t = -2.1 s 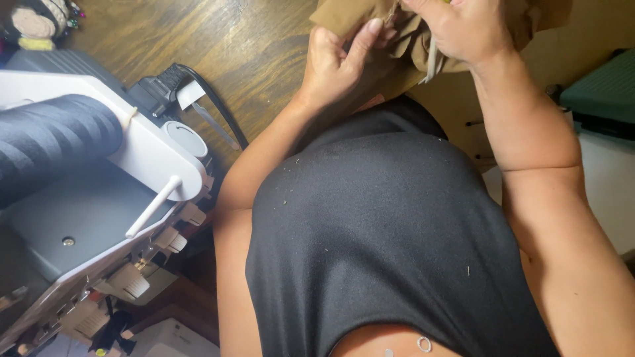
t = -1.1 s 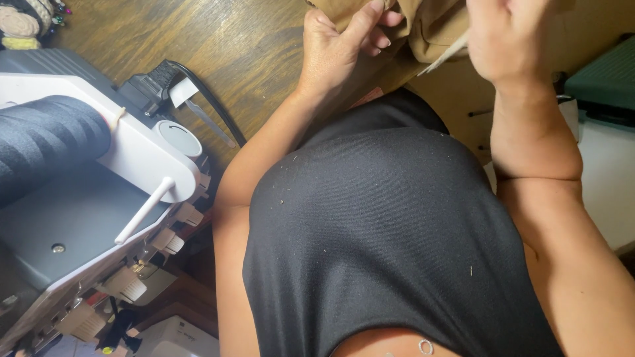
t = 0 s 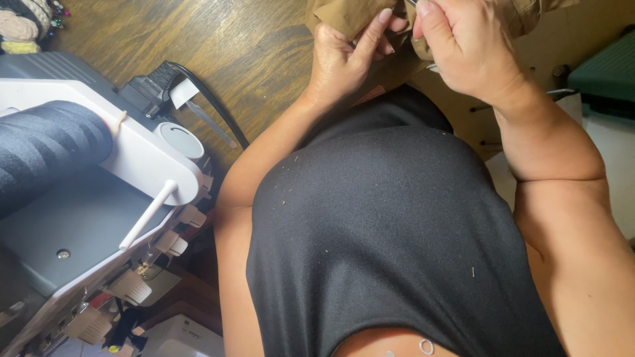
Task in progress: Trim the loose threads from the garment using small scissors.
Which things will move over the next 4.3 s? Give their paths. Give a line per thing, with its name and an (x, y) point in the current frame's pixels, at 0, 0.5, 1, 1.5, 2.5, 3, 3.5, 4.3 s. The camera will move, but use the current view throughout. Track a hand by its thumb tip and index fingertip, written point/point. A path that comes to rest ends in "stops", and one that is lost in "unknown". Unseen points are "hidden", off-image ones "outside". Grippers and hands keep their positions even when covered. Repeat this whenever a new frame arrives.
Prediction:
tan fabric garment: (405, 30) (405, 27) (406, 27) (407, 31) (375, 33) (372, 39) (384, 16) (464, 14)
small yellow thread snips: (414, 4) (419, 7) (419, 6) hidden hidden hidden hidden (393, 17)
left hand: (388, 15)/(397, 20) (386, 11)/(398, 36) (385, 6)/(397, 35) (385, 8)/(397, 38) (333, 28)/(351, 44) (337, 4)/(341, 33) outside outside

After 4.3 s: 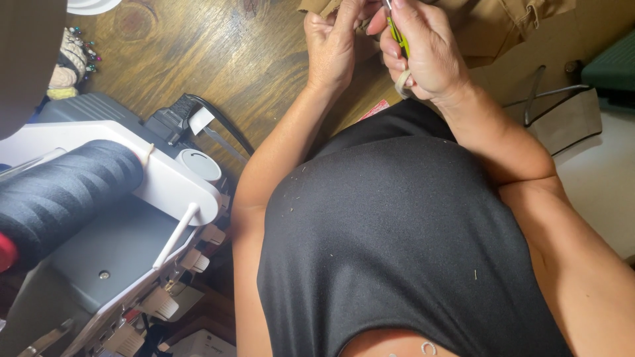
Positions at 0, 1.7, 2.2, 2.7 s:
tan fabric garment: (466, 25) (394, 35) (383, 36) (401, 32)
small yellow thread snips: (397, 33) (412, 3) (418, 12) (462, 10)
left hand: outside/(366, 9) (370, 6)/(379, 14) (368, 15)/(369, 19) (369, 10)/(371, 3)
right hand: outside/(375, 30) outside/(398, 4) (387, 4)/(397, 25) outside/(450, 20)

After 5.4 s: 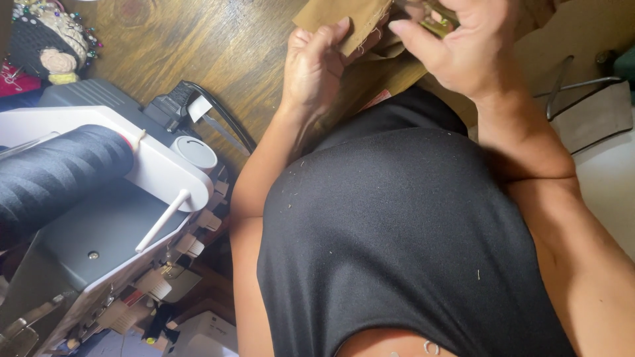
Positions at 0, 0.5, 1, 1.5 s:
tan fabric garment: (382, 35) (383, 39) (404, 29) (406, 35)
small yellow thread snips: (433, 20) (418, 30) (447, 2) (454, 4)
left hand: (344, 24)/(341, 44) (358, 21)/(345, 34) (391, 12)/outside (392, 23)/outside
right hand: (392, 22)/(425, 30) outside/(392, 16) outside/(422, 13) outside/(427, 13)

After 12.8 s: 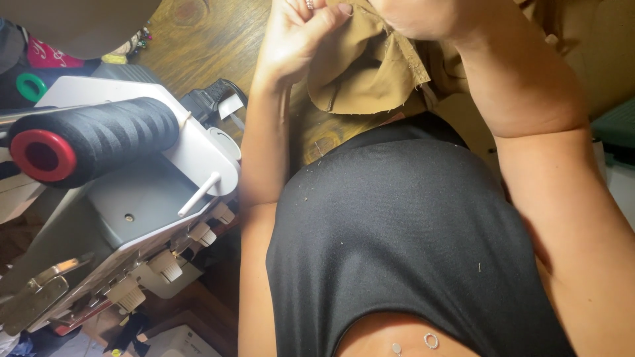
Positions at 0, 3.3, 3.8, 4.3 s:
small yellow thread snips: hidden (395, 41) (418, 34) (423, 38)
left hand: (350, 6)/(334, 15) (361, 12)/(361, 26) (367, 33)/(364, 18) (357, 17)/(349, 34)
right hand: (376, 20)/outside (395, 38)/(383, 29) (394, 29)/(392, 37) (404, 30)/(396, 34)

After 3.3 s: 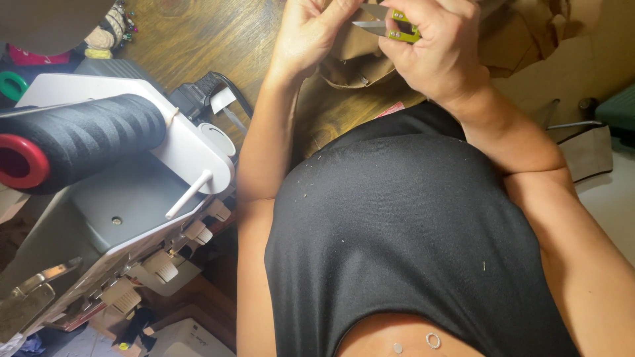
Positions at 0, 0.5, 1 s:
small yellow thread snips: (395, 25) (419, 16) (425, 20)
left hand: outside/(359, 9) (365, 16)/(362, 1) outside/(346, 18)
right hand: (395, 21)/(382, 12) (394, 11)/(392, 20) (404, 11)/(396, 17)

